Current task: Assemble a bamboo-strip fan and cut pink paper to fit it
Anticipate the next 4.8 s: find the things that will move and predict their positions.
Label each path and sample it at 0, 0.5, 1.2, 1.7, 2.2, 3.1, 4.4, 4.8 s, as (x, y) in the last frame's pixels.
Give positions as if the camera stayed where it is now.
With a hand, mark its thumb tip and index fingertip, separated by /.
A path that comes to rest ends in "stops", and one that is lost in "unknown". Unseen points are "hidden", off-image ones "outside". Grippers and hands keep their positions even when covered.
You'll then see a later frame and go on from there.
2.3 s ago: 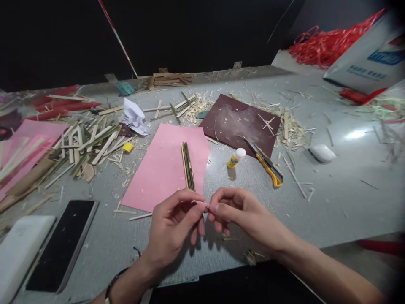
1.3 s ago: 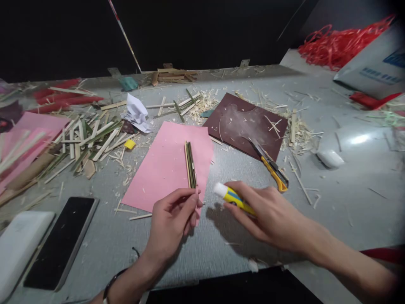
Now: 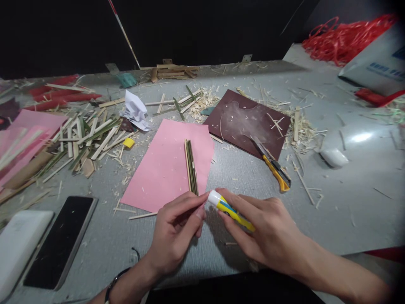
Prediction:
yellow glue stick: (230, 211) (227, 219) (231, 216) (235, 217) (227, 225) (235, 215) (239, 215) (242, 214)
left hand: (205, 211)/(216, 196) (204, 213)/(216, 197) (201, 212)/(211, 198) (189, 222)/(216, 191) (170, 201)/(216, 188) (172, 202)/(216, 186) (172, 203)/(217, 187) (186, 221)/(221, 187)
right hand: (225, 216)/(213, 197) (223, 225)/(209, 204) (225, 221)/(214, 199) (229, 219)/(216, 195) (222, 225)/(210, 200) (228, 216)/(219, 191) (228, 215)/(220, 192) (232, 214)/(222, 187)

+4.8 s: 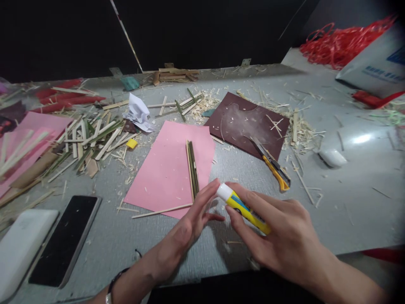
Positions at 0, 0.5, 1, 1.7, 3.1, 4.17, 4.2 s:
yellow glue stick: (243, 209) (235, 221) (227, 226) (229, 220) (227, 226) (230, 214) (231, 213)
left hand: (189, 216)/(222, 185) (188, 223)/(218, 188) (168, 206)/(214, 187) (170, 208)/(216, 187) (178, 208)/(217, 188) (173, 205)/(215, 190) (172, 204)/(215, 190)
right hand: (233, 211)/(224, 185) (226, 224)/(214, 198) (220, 228)/(207, 206) (223, 222)/(213, 197) (223, 227)/(210, 206) (225, 215)/(217, 192) (225, 214)/(218, 191)

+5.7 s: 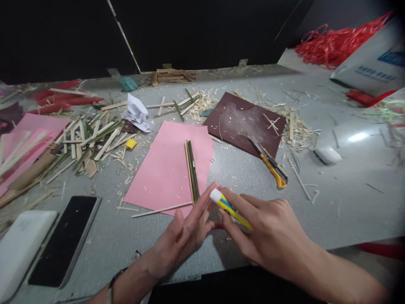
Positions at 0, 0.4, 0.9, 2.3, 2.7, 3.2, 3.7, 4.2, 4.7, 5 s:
narrow pink paper strip: hidden (204, 191) (198, 189) (217, 191) (216, 179) (206, 186) (223, 215) (220, 193) (211, 201) (212, 196)
yellow glue stick: (230, 209) (242, 192) (244, 156) stops
bamboo-strip fan frame with pivot stick: (192, 170) (192, 170) (192, 170) (192, 170) (193, 172) (186, 169) (183, 175) (176, 175) (153, 171) (145, 172)
left hand: (173, 201)/(214, 192) (167, 184)/(214, 180) (154, 179)/(210, 179) (197, 206)/(190, 173) (202, 201)/(195, 172) (192, 189)/(177, 169) (198, 200)/(187, 161) (209, 214)/(181, 153) (206, 209)/(171, 155) (207, 209)/(169, 156)
right hand: (226, 212)/(219, 193) (235, 192)/(231, 179) (235, 160)/(247, 154) (233, 189)/(231, 191) (220, 180)/(222, 184) (212, 187)/(214, 191) (232, 201)/(229, 202) (225, 189)/(226, 194) (217, 199)/(216, 201) (219, 199)/(217, 203)

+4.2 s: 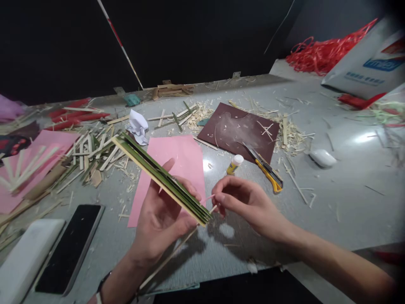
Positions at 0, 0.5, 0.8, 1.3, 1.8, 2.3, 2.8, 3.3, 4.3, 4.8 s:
narrow pink paper strip: (210, 198) (203, 205) (204, 201) (197, 204) (202, 219) (204, 224) (206, 240) (210, 239) (197, 221) (196, 236)
bamboo-strip fan frame with pivot stick: (166, 182) (147, 180) (140, 180) (152, 181) (174, 188) (185, 197) (191, 198) (198, 202) (193, 189) (194, 191)
left hand: (198, 217)/(173, 162) (198, 213)/(164, 164) (198, 213)/(163, 166) (198, 216)/(168, 165) (201, 231)/(182, 171) (200, 236)/(193, 176) (203, 239)/(200, 180) (204, 232)/(209, 194) (199, 221)/(205, 218) (193, 227)/(204, 233)
right hand: (214, 194)/(216, 199) (207, 203)/(208, 206) (209, 203)/(209, 207) (212, 210)/(210, 214) (215, 229)/(214, 229) (216, 244)/(216, 237) (218, 249)/(216, 242) (219, 239)/(217, 240) (206, 223)/(205, 221) (204, 225)/(203, 223)

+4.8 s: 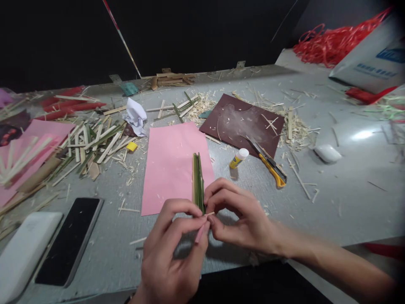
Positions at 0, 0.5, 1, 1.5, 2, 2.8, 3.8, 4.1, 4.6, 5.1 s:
narrow pink paper strip: (201, 231) (212, 233) (203, 243) (202, 238) (200, 231) (200, 224) (200, 216) stops
bamboo-strip fan frame with pivot stick: (199, 185) (201, 185) (201, 186) (196, 185) (195, 184) (205, 184) (213, 178) (210, 179) (226, 183) (215, 197)
left hand: (197, 222)/(210, 229) (193, 237)/(215, 237) (195, 222)/(204, 234) (192, 229)/(204, 233) (190, 225)/(202, 224) (193, 223)/(205, 222) (191, 221)/(204, 216) (191, 221)/(203, 215) (194, 223)/(203, 222) (193, 219)/(202, 223)
right hand: (208, 220)/(208, 219) (209, 222)/(207, 220) (206, 229)/(204, 226) (201, 232)/(198, 230) (201, 224)/(196, 227) (206, 222)/(201, 224) (206, 216)/(200, 218) (207, 217)/(199, 217) (208, 220)/(198, 216) (208, 216)/(202, 215)

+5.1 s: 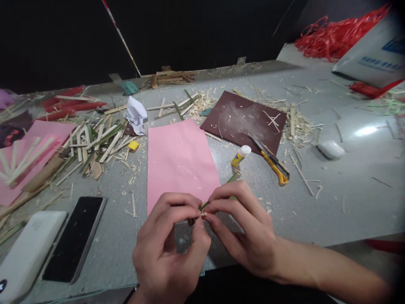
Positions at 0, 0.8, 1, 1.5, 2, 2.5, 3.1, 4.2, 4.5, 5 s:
narrow pink paper strip: (202, 215) (205, 198) (207, 200) (205, 202) (202, 207) (210, 209) (214, 220) (209, 208) (210, 206) (207, 202)
bamboo-strip fan frame with pivot stick: (218, 194) (224, 194) (223, 193) (225, 202) (225, 205) (226, 204) (230, 205) (227, 185) (229, 185) (218, 209)
left hand: (197, 216)/(205, 220) (205, 217)/(197, 203) (207, 218)/(195, 194) (211, 217)/(205, 191) (203, 211)/(209, 207) (205, 215)/(212, 218) (204, 240)/(223, 241) (208, 215)/(213, 208) (208, 211)/(212, 206) (208, 210)/(211, 207)
right hand: (211, 213)/(205, 212) (218, 213)/(208, 210) (219, 213)/(209, 212) (219, 210)/(212, 210) (218, 211)/(213, 208) (216, 211)/(212, 207) (217, 210)/(213, 209) (214, 213)/(211, 215) (217, 209)/(216, 215) (216, 208)/(221, 214)

